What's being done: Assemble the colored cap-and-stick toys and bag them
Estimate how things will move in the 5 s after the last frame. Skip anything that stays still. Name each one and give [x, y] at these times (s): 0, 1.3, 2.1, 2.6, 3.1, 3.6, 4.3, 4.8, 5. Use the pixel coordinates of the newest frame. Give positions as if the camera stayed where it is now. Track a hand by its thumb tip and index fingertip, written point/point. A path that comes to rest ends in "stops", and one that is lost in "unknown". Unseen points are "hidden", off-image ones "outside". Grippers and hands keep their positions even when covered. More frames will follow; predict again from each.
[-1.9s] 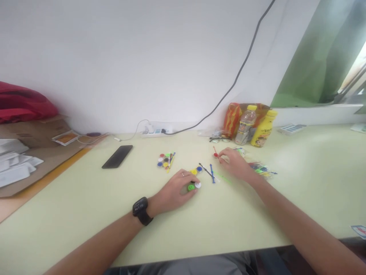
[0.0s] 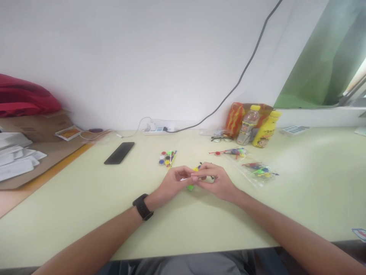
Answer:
white cap: hidden [176, 174] [180, 183] stops
blue cap: [200, 167] [200, 167] [201, 170] [205, 172] [196, 180] stops
blue stick: hidden [211, 166] [205, 170] [207, 169] [201, 179] [201, 181] [201, 178] [198, 178] [197, 179]
left hand: [198, 178]/[198, 179] [183, 172]/[185, 172] [188, 176]/[188, 179] [190, 178]/[190, 180] [195, 184]/[198, 179] stops
right hand: [195, 181]/[190, 177] [215, 169]/[212, 169] [205, 173]/[199, 170] [208, 172]/[207, 174] [202, 181]/[200, 181] [200, 184]/[197, 183] [203, 181]/[195, 180] [204, 180]/[194, 177] [204, 180]/[193, 176]

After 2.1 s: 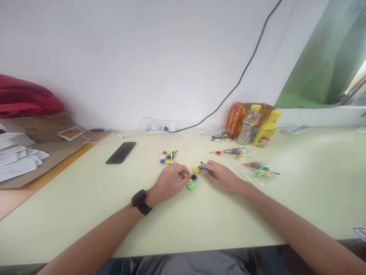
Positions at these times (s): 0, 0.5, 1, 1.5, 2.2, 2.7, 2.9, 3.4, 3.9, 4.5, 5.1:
blue cap: [202, 169] [205, 171] [196, 178] stops
blue stick: [206, 170] [208, 168] [201, 178] [201, 180] [201, 176] [199, 177] [198, 177] [195, 178] [203, 189] [200, 187] [201, 181]
left hand: [189, 175]/[189, 178] [191, 177]/[191, 179] [196, 183]/[199, 177] [197, 184]/[199, 179] stops
right hand: [206, 172]/[200, 169] [209, 171]/[208, 173] [202, 180]/[200, 180] [201, 183]/[198, 182] [204, 179]/[196, 178] [205, 178]/[195, 176] [205, 179]/[194, 175] [204, 181]/[195, 178] [203, 182]/[197, 180] [203, 192]/[205, 193] [202, 184]/[204, 189]

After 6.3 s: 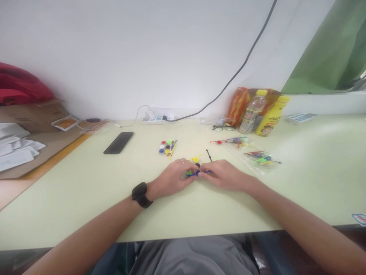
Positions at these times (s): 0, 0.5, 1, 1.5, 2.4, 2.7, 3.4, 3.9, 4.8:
blue cap: [197, 173] [197, 173] [199, 173] [198, 169] [196, 166] [196, 166] [196, 168] stops
blue stick: [200, 173] [200, 173] [201, 175] [200, 166] [191, 169] [192, 169] [194, 171] [197, 168] [198, 171]
left hand: [197, 177]/[202, 172] [196, 177]/[202, 174] [197, 177]/[202, 174] [197, 174]/[200, 169] [194, 171]/[199, 165] [194, 171]/[198, 165] [195, 173]/[198, 168] stops
right hand: [201, 175]/[206, 179] [201, 176]/[206, 178] [204, 178]/[206, 178] [207, 164]/[208, 170] [205, 168]/[202, 171] [205, 168]/[202, 171] [204, 172]/[204, 177] stops

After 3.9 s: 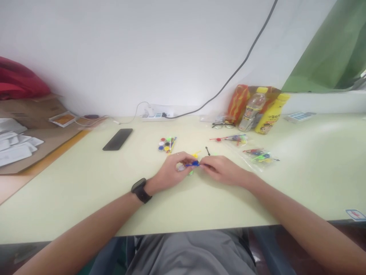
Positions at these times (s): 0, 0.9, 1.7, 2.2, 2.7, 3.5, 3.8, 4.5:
blue cap: [195, 163] [196, 166] [196, 169] [197, 170] stops
blue stick: [196, 164] [197, 167] [199, 171] stops
left hand: [193, 168]/[198, 163] [195, 171]/[198, 165] [196, 173]/[200, 168] [196, 173]/[200, 170] [196, 174]/[201, 170] [197, 175]/[202, 173] stops
right hand: [204, 168]/[204, 173] [203, 170]/[204, 174] [204, 173]/[204, 174] [205, 173]/[203, 174] [205, 174]/[203, 174] stops

